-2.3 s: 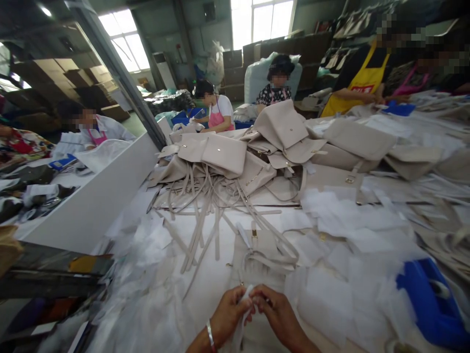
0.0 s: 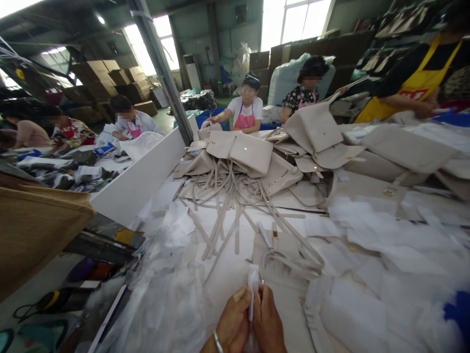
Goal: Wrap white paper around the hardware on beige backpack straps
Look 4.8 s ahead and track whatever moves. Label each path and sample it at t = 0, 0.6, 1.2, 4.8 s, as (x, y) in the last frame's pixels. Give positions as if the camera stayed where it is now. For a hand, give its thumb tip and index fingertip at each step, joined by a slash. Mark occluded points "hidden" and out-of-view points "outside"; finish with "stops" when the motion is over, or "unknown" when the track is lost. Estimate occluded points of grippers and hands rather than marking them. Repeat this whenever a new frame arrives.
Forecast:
white wrapping paper: (253, 284) (252, 288) (256, 290) (263, 290)
left hand: (252, 289)/(261, 286) (261, 297)/(261, 288) (266, 302)/(266, 302) (272, 298)/(266, 306)
right hand: (256, 294)/(254, 294) (258, 309)/(254, 291) (260, 293)/(259, 295) (416, 344)/(408, 342)

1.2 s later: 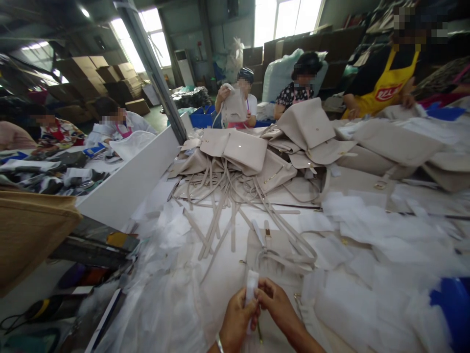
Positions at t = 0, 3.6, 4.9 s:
white wrapping paper: (251, 287) (264, 287) (258, 287)
beige backpack strap with buckle: (249, 312) (263, 309) (254, 310)
right hand: (256, 289)/(254, 292) (404, 331)/(397, 329) (261, 302)/(263, 296)

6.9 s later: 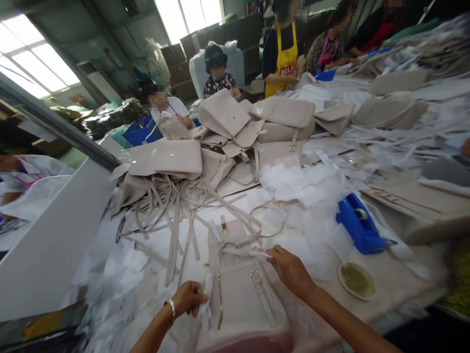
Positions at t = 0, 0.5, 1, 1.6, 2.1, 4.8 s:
white wrapping paper: (261, 255) (283, 275) (279, 270) (254, 274) (256, 270) hidden
left hand: (211, 295)/(197, 301) (265, 292)/(256, 285) (266, 289)/(258, 293) (265, 289)/(257, 270) (264, 286)/(263, 271) unknown
right hand: (271, 259)/(267, 260) (287, 267)/(287, 264) (282, 267)/(279, 261) (264, 278)/(256, 270) (258, 270)/(258, 266) outside

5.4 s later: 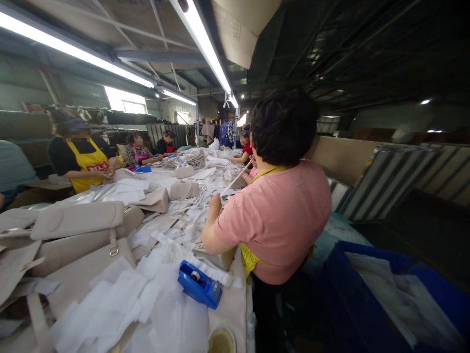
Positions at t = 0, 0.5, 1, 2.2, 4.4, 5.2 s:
left hand: (217, 288)/(201, 284) outside outside outside unknown

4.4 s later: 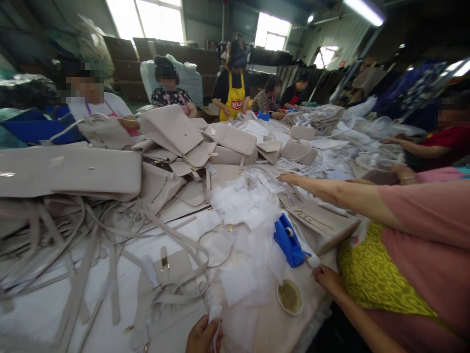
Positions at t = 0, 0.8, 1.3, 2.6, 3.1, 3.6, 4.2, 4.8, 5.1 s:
white wrapping paper: hidden (210, 318) (212, 316) (202, 324) (196, 330) (191, 329) (194, 324) stops
beige backpack strap with buckle: hidden (212, 346) (214, 342) (201, 351) outside outside outside outside outside
right hand: (314, 270)/(318, 276) (218, 317)/(217, 327) (220, 315)/(218, 305) (210, 309)/(201, 301) (207, 339)/(205, 334) (198, 344)/(200, 345) (202, 344)/(204, 347) (206, 342)/(206, 327) (205, 341)/(200, 335)

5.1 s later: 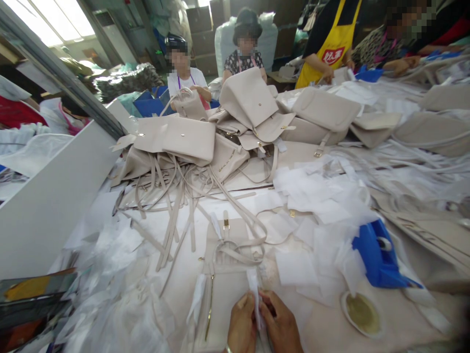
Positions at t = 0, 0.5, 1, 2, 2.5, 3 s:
left hand: (255, 292)/(263, 295) (257, 289)/(262, 298) (259, 289)/(262, 294) (255, 288)/(254, 284) (256, 289)/(255, 284) (259, 294)/(259, 288)
right hand: (262, 304)/(257, 297) (262, 303)/(254, 297) (260, 308)/(258, 310) (259, 304)/(259, 313) (261, 305)/(263, 316) (260, 312)/(261, 318)

